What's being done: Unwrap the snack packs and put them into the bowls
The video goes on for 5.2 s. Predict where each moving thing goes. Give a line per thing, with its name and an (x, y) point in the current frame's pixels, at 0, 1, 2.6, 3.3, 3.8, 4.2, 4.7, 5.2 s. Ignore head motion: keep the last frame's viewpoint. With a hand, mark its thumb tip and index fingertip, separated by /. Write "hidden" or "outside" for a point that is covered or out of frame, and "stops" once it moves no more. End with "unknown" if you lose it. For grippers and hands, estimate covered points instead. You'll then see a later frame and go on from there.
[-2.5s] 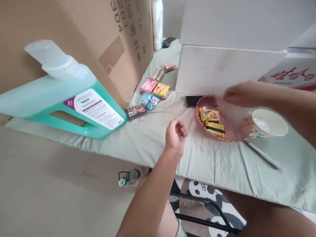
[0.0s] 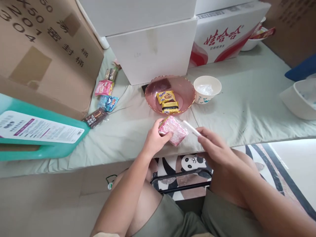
pink and yellow wafer packs: (173, 130) (174, 136) (172, 130) (171, 132) (179, 136) (176, 90) (159, 100) (167, 100)
clear plastic wrap: (173, 130) (174, 136) (169, 141) (165, 145) (164, 144) (171, 142) (170, 142) (161, 137)
white utility knife: (193, 129) (216, 118) stops
left hand: (172, 132)/(166, 120) (174, 138)/(168, 129) (156, 152)/(156, 155) (150, 123)/(149, 127) (143, 119)/(143, 122) (144, 120)/(143, 124) (143, 120)/(143, 124) (141, 118)/(141, 126)
right hand: (197, 135)/(195, 136) (219, 121)/(217, 119) (199, 157)/(197, 157) (175, 141)/(170, 129) (181, 145)/(174, 128) (175, 100)/(178, 83) (155, 97)/(164, 96) (189, 125)/(198, 110)

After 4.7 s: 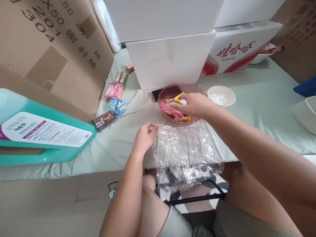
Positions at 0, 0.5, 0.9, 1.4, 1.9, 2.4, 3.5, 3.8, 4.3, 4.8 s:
pink and yellow wafer packs: (173, 107) (181, 107) stops
clear plastic wrap: (185, 151) (178, 146) (189, 141) (181, 137) (190, 131) (198, 136) (193, 140) (183, 156) (177, 135) (190, 126)
left hand: (158, 126)/(157, 131) (159, 125)/(156, 133) (156, 122)/(149, 127) (164, 126)/(160, 126) (167, 130)/(161, 122) (161, 123)/(160, 123) (171, 131)/(167, 119) (169, 145)/(171, 127) (153, 124)/(155, 119) (185, 130)/(184, 126)
right hand: (173, 105)/(180, 103) (204, 134)/(213, 119) (219, 126)/(224, 122) (205, 129)/(211, 130) (214, 123)/(216, 127) (225, 124)/(228, 126) (221, 133)/(222, 122) (210, 143)/(206, 135) (196, 137)/(196, 140) (200, 132)/(197, 128)

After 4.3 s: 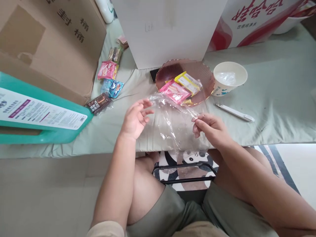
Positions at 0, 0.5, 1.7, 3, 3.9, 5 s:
clear plastic wrap: (173, 118) (187, 110) (186, 120) (199, 118) (245, 66) (194, 59)
left hand: (146, 106)/(150, 101) (182, 113)/(181, 109) (176, 117)/(168, 96) (181, 119)/(178, 117) (211, 117)/(206, 115) (134, 96)/(136, 108)
right hand: (192, 120)/(193, 124) (199, 116)/(195, 111) (214, 113)/(212, 102) (205, 127)/(208, 127) (246, 74)/(250, 70) (188, 62)/(194, 68)

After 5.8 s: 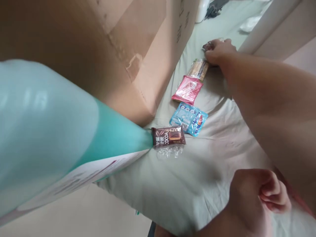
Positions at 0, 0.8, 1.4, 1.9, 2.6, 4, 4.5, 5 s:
green-edged biscuit packs: (198, 69) (198, 69) (182, 79) outside outside outside hidden hidden
clear plastic wrap: (198, 69) (198, 69) (188, 88) hidden hidden hidden hidden hidden
wrapped reddish snack pack: (211, 49) (218, 93) (220, 90) stops
left hand: (276, 180)/(257, 193) (256, 179)/(245, 205) (260, 184)/(250, 211) (259, 180)/(252, 208) unknown
right hand: (203, 52)/(208, 48) (194, 75)/(203, 76) (190, 86)/(181, 74) outside/(264, 114) outside unknown

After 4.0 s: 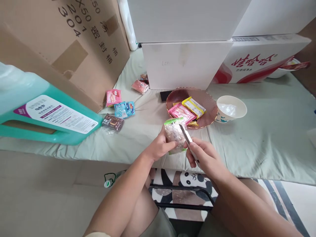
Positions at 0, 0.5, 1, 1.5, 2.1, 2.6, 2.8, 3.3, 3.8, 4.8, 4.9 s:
white utility knife: (188, 139) (184, 154) (228, 142) (241, 138) stops
green-edged biscuit packs: (176, 134) (170, 128) (178, 134) (197, 149) (201, 150) (198, 146) (200, 150) (200, 150) (195, 150) hidden hidden
clear plastic wrap: (176, 134) (171, 128) (180, 139) (206, 152) (211, 154) (205, 153) (205, 158) (203, 170) (215, 181) (194, 151) (195, 150)
left hand: (180, 143)/(179, 129) (172, 132)/(173, 118) (181, 138)/(168, 116) (193, 152)/(178, 137) (172, 140)/(169, 140) (174, 152)/(174, 148) (176, 160)/(180, 164) (174, 160)/(176, 145) (174, 130)/(174, 133) (165, 125)/(167, 127) (166, 125)/(167, 127)
right hand: (186, 142)/(185, 150) (182, 159)/(190, 174) (228, 144)/(228, 141) (202, 158)/(200, 155) (220, 152)/(218, 152) (216, 152)/(213, 144) (216, 155)/(211, 157) (215, 158)/(210, 153) (191, 157)/(181, 148) unknown

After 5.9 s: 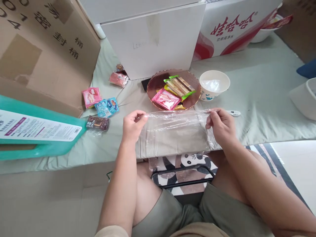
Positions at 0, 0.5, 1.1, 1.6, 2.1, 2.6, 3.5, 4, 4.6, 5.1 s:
clear plastic wrap: (178, 134) (169, 131) (173, 126) (172, 124) (181, 125) (177, 131) (180, 131) (182, 125) (203, 134) (209, 142)
left hand: (148, 115)/(145, 117) (137, 112)/(133, 108) (153, 119)/(150, 118) (152, 121)/(150, 122) (148, 116)/(145, 114) (148, 115)/(144, 113) (154, 126)/(153, 123) (157, 129)/(154, 123) (166, 138)/(163, 146) (160, 130)/(165, 122)
right hand: (210, 111)/(207, 114) (201, 117)/(201, 117) (203, 119)/(202, 112) (206, 118)/(208, 118) (212, 114)/(215, 111) (207, 113)/(211, 113) (204, 121)/(207, 115) (205, 116)/(209, 116) (223, 137)/(234, 144) (234, 151)/(239, 156)

